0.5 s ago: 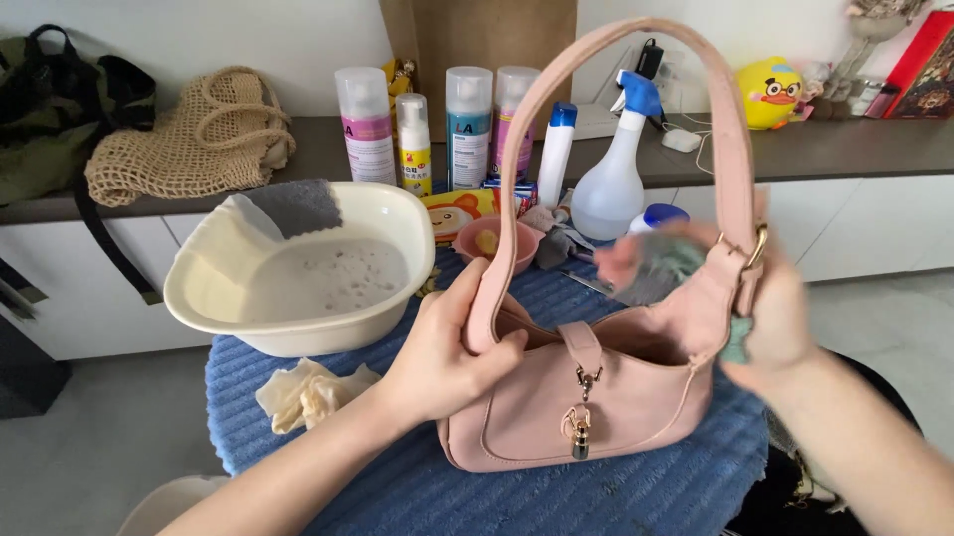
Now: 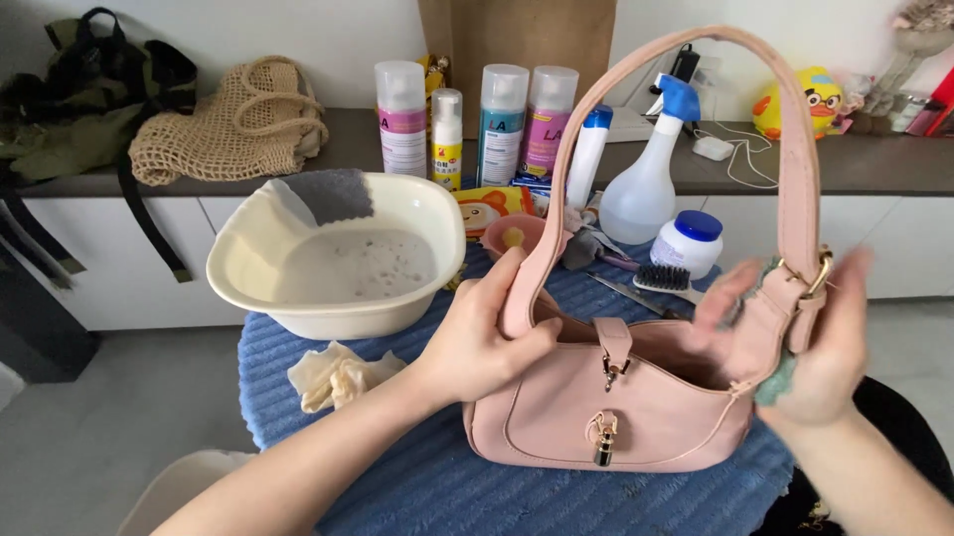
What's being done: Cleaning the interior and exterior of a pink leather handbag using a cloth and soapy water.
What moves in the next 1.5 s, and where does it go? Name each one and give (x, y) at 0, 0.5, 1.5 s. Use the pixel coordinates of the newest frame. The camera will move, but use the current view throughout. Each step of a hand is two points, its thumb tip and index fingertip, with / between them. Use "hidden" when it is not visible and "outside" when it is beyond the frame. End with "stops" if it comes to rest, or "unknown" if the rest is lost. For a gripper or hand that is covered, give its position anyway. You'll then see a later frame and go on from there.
grey-green cleaning cloth: (775, 365) (742, 397) (782, 444)
left hand: (551, 324)/(545, 290) (556, 309)/(556, 254) (530, 293)/(533, 311)
right hand: (860, 261)/(731, 296) (756, 371)/(724, 419) (808, 364)/(802, 434)

